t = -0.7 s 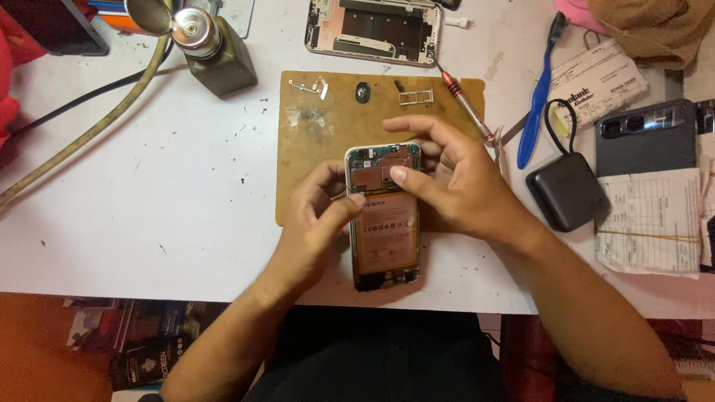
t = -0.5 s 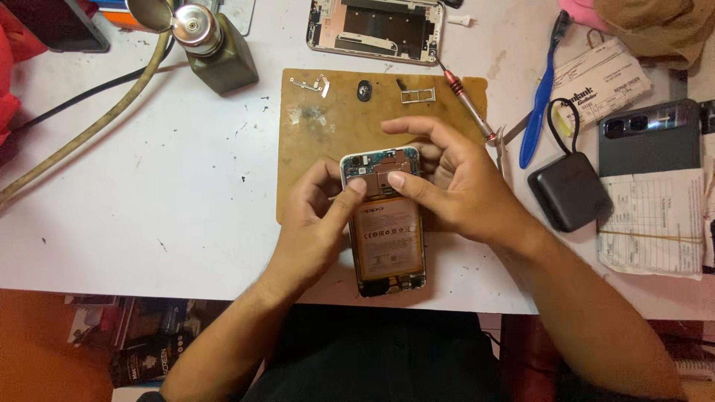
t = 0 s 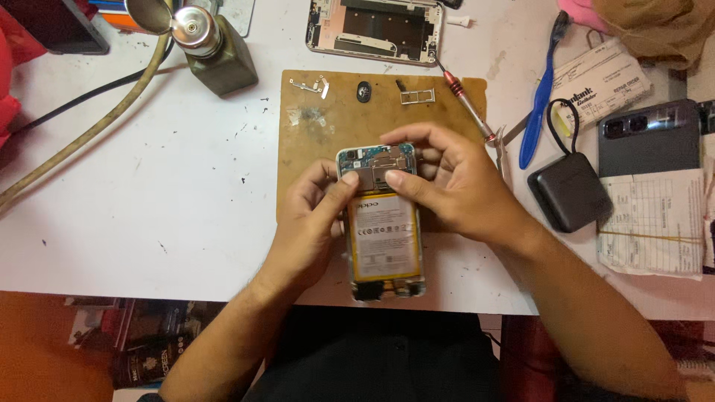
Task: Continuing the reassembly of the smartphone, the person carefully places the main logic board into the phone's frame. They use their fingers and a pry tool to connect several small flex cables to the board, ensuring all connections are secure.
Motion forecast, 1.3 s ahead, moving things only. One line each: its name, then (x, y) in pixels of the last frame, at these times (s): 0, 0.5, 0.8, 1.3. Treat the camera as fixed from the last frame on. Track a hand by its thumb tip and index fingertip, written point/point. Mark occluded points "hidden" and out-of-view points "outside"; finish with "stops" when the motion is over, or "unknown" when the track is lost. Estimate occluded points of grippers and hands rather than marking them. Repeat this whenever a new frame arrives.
left hand: (352, 177)/(348, 188) (373, 197)/(377, 174) (378, 207)/(388, 180) (386, 212)/(395, 186)
right hand: (389, 182)/(384, 144) (407, 165)/(415, 152) (404, 177)/(390, 162) (397, 193)/(391, 177)

